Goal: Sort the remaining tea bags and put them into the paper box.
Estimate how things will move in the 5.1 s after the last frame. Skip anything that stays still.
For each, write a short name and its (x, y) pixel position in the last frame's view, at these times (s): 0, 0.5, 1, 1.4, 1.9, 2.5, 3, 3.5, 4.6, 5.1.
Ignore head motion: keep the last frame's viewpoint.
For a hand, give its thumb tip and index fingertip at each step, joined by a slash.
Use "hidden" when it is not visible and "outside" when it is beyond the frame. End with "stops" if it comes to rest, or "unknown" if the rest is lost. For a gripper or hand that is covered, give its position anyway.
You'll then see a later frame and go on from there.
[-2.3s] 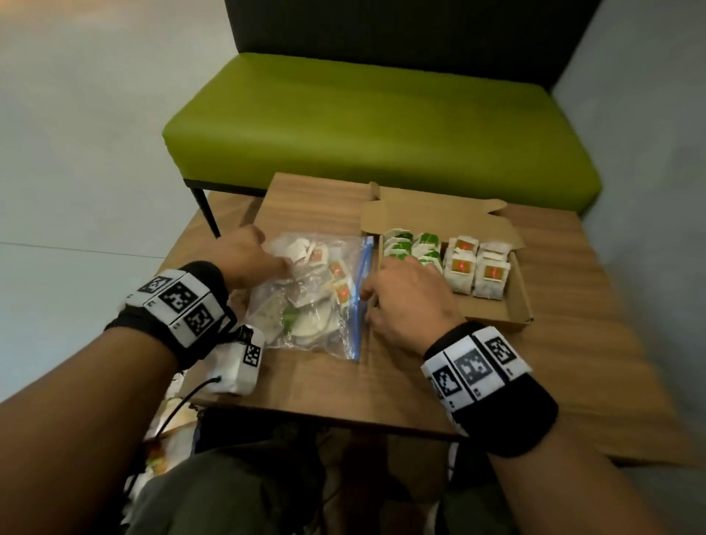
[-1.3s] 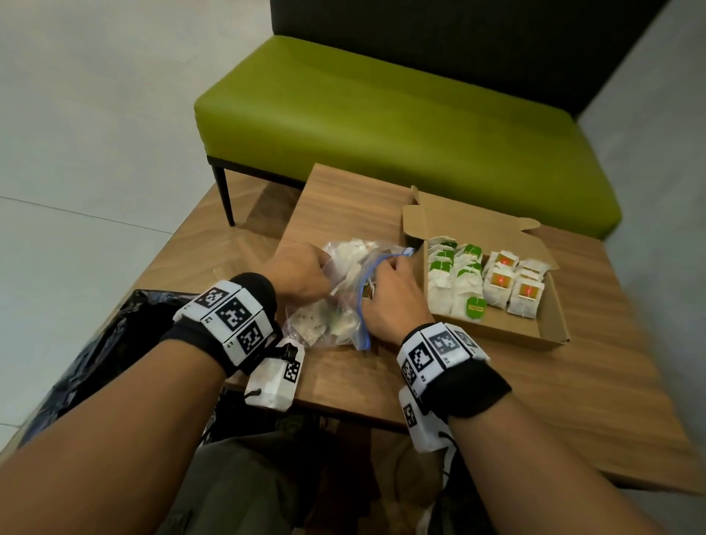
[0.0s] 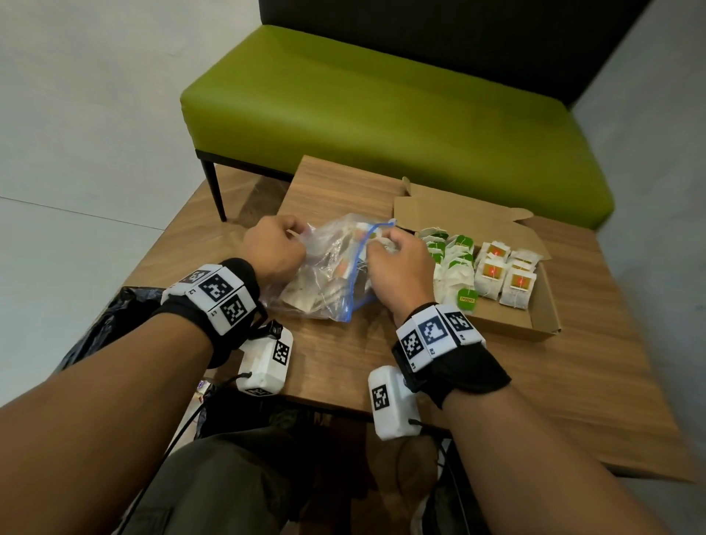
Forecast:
clear zip bag with blue seal: (331, 268) (338, 268) (357, 241) stops
bunch of orange-tag tea bags: (377, 238) (401, 220) (448, 204) (510, 254) (545, 290) (580, 269) (566, 269) (576, 268) (553, 294) (572, 300)
orange-tag tea bag: hidden (407, 196) (457, 154) (520, 193) (571, 233) (548, 235) (544, 239) (525, 256) (498, 280) (498, 280)
orange-tag tea bag: hidden hidden hidden hidden hidden hidden hidden hidden (563, 263) (558, 233)
left hand: (297, 244)/(315, 237) (316, 248)/(311, 242) (440, 141)/(429, 158) (528, 216)/(528, 213) (575, 259)/(572, 247) (559, 258)/(538, 242) (564, 224)/(554, 225) (535, 248)/(529, 249) (602, 265)/(583, 256) (562, 216)/(570, 214)
right hand: (373, 242)/(364, 251) (405, 220)/(398, 211) (446, 178)/(441, 164) (530, 213)/(498, 213) (550, 242)/(546, 237) (563, 241)/(556, 245) (535, 252)/(548, 260) (554, 249)/(551, 259) (624, 243)/(546, 239) (592, 235)/(554, 247)

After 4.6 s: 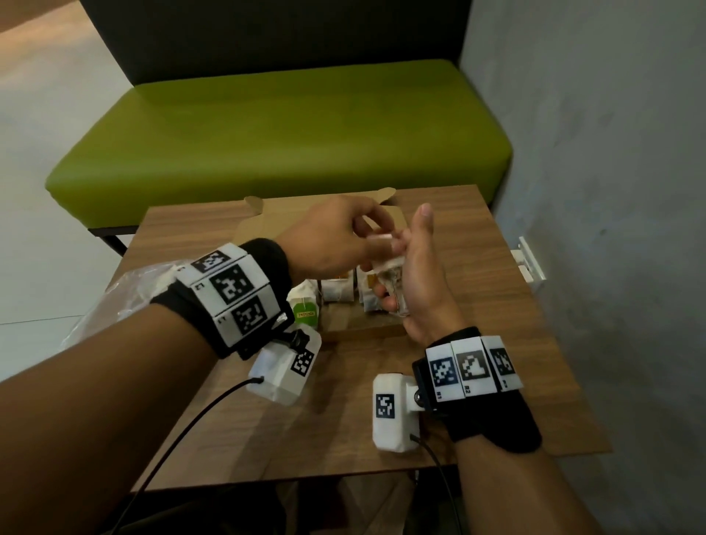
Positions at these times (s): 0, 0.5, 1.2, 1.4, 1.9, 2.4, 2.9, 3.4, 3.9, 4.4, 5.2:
bunch of orange-tag tea bags: (392, 280) (391, 286) (401, 243) (399, 240) (395, 247) (390, 264) (385, 282) (380, 301) (389, 291) (373, 247) (379, 269)
orange-tag tea bag: (382, 245) (354, 216) (349, 197) (367, 210) (354, 217) (356, 220) (330, 209) (323, 244) (324, 255) (325, 251) (335, 256)
left hand: (406, 237)/(397, 232) (349, 197)/(360, 191) (319, 189)/(343, 180) (357, 205)/(366, 198) (353, 202)/(354, 224) (352, 204)/(359, 212) (325, 191)/(334, 200) (328, 212)/(329, 236) (337, 244)/(333, 239) (325, 221)/(331, 234) (341, 243)/(339, 241)
right hand: (428, 204)/(376, 220) (382, 208)/(357, 233) (362, 220)/(367, 211) (358, 215)/(358, 209) (362, 224)/(356, 226) (340, 248)/(333, 264) (338, 244)/(333, 267) (341, 238)/(342, 247) (357, 240)/(354, 233) (338, 243)/(343, 238) (338, 261)/(337, 258)

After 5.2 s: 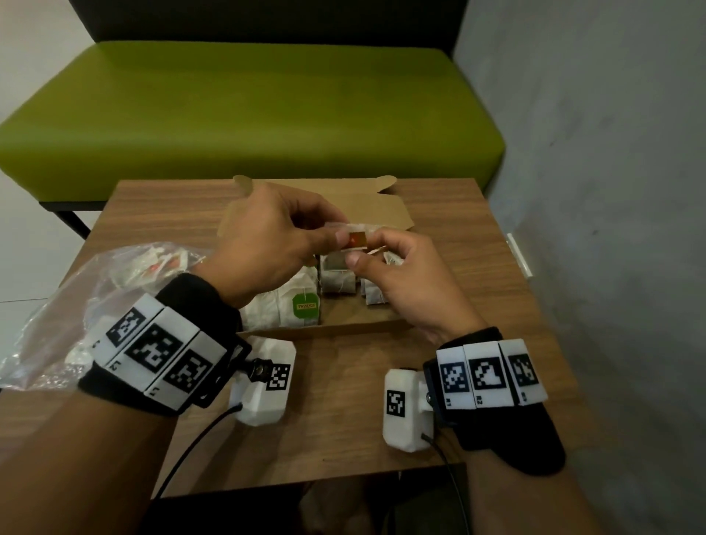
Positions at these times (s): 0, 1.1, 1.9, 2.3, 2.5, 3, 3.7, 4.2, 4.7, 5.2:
bunch of orange-tag tea bags: (390, 260) (388, 283) hidden hidden hidden hidden hidden hidden hidden hidden
orange-tag tea bag: (346, 244) hidden (341, 287) (341, 287) (341, 287) hidden hidden hidden hidden hidden
orange-tag tea bag: hidden (368, 252) (356, 242) (346, 227) (348, 229) (351, 290) (340, 295) stops
orange-tag tea bag: hidden hidden (401, 286) (381, 292) (381, 298) (404, 283) (377, 243) (364, 248) (383, 299) (387, 285)
left hand: (354, 231)/(351, 228) (388, 243)/(379, 244) (350, 232)/(352, 223) (351, 209)/(351, 214) (352, 215)/(355, 209) (348, 276)/(350, 276) (372, 247)/(365, 237) (369, 246)/(361, 246) (381, 281)/(375, 285) (377, 265)/(371, 271)
right hand: (347, 250)/(345, 246) (366, 249)/(382, 205) (365, 229)/(352, 246) (357, 229)/(344, 236) (350, 236)/(343, 235) (406, 222)/(379, 246) (366, 247)/(393, 206) (361, 250)/(360, 246) (397, 288)/(397, 292) (379, 296)/(379, 304)

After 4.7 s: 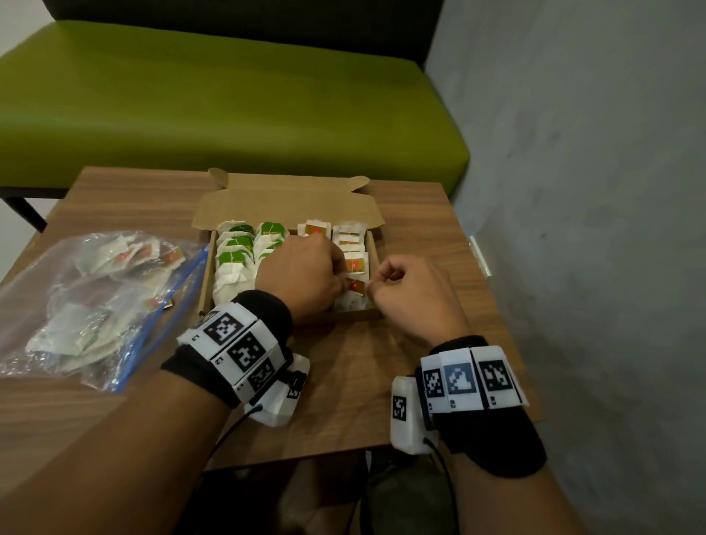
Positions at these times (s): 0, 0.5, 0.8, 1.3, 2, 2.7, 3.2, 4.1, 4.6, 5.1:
clear zip bag with blue seal: (101, 307) (101, 307) (101, 307) (101, 307) (60, 310) (60, 305) (77, 293) (43, 272) stops
bunch of mixed tea bags: hidden hidden hidden hidden hidden hidden (113, 243) (314, 232) (372, 255) (365, 269)
green-tag tea bag: hidden hidden hidden hidden hidden hidden hidden (308, 218) (301, 218) (262, 199)
left hand: (352, 273)/(346, 277) (349, 259)/(343, 264) (358, 252)/(334, 256) (83, 213)/(71, 221) (17, 308)/(22, 298) (5, 294)/(14, 291) (2, 292)/(7, 295) (307, 224)/(299, 218) (301, 227)/(296, 196) (251, 180)/(261, 183)
right hand: (367, 280)/(367, 283) (350, 287)/(350, 296) (362, 265)/(366, 277) (157, 324)/(170, 323) (28, 387)/(51, 340) (68, 379)/(75, 362) (96, 256)/(73, 243) (309, 190)/(297, 196) (356, 219)/(362, 216) (338, 241)/(354, 238)

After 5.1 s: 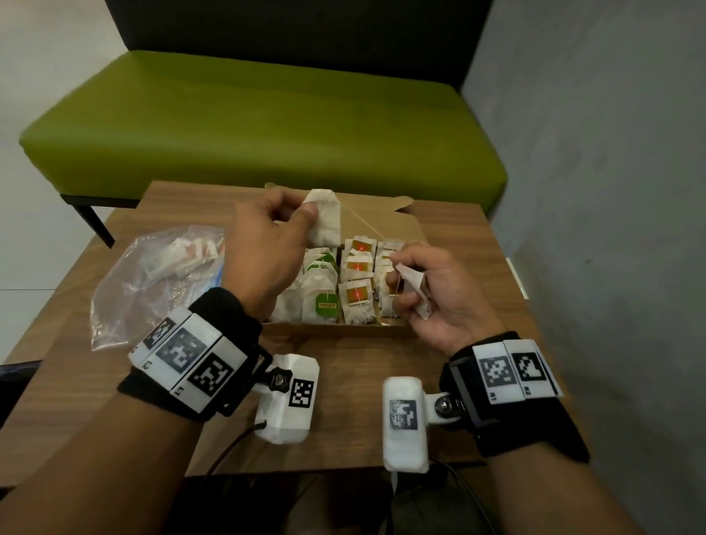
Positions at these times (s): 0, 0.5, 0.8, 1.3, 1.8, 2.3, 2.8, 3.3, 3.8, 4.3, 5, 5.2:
bunch of mixed tea bags: (415, 287) (429, 282) (435, 285) (384, 284) (384, 287) (367, 298) (365, 297) (400, 279) (382, 272) (400, 277) (365, 298) (364, 301)
green-tag tea bag: (322, 217) (310, 207) (295, 192) (370, 229) (355, 234) (328, 215) (322, 202) (327, 253) (346, 245) (365, 248) (291, 302) (285, 306)
left hand: (313, 199)/(322, 202) (295, 192)/(304, 201) (274, 186)/(281, 185) (365, 217)/(363, 223) (355, 213)/(357, 221) (323, 194)/(323, 213) (314, 180)/(323, 198) (350, 238)/(342, 251) (347, 210)/(360, 239) (367, 238)/(367, 247) (295, 299)/(283, 295) (291, 299)/(280, 294)
right hand: (389, 259)/(406, 256) (404, 244)/(401, 232) (412, 251)/(405, 236) (364, 230)/(352, 230) (366, 232)/(358, 251) (337, 250)/(324, 263) (338, 255)/(331, 277) (373, 235)/(368, 240) (352, 238)/(361, 235) (369, 242)/(374, 246) (330, 272)/(339, 278) (328, 275)/(338, 283)

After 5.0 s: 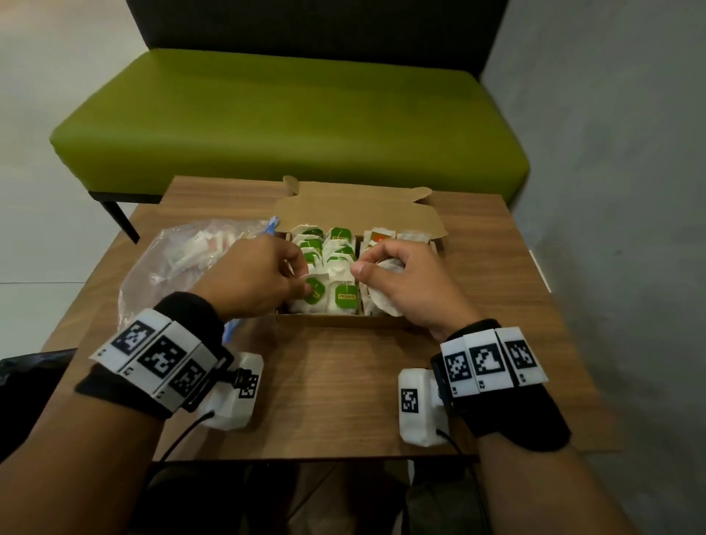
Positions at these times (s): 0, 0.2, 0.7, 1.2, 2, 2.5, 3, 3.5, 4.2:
bunch of mixed tea bags: (385, 289) (384, 292) (399, 269) (415, 261) (405, 251) (398, 244) (392, 247) (385, 251) (409, 235)
orange-tag tea bag: hidden hidden hidden (374, 233) (364, 207) (366, 210) (339, 192) (343, 222) (363, 249)
left hand: (315, 290)/(303, 286) (311, 291)/(301, 285) (349, 246)/(328, 239) (375, 228)/(368, 240) (357, 190)/(362, 199) (376, 200)/(370, 207) (340, 178)/(346, 182) (354, 216)/(357, 216) (368, 242)/(360, 257)
right hand: (350, 263)/(359, 270) (348, 266)/(357, 274) (413, 213)/(375, 238) (414, 229)/(412, 221) (358, 229)/(354, 221) (359, 226)/(357, 212) (337, 254)/(339, 268) (347, 233)/(347, 260) (369, 224)/(375, 222)

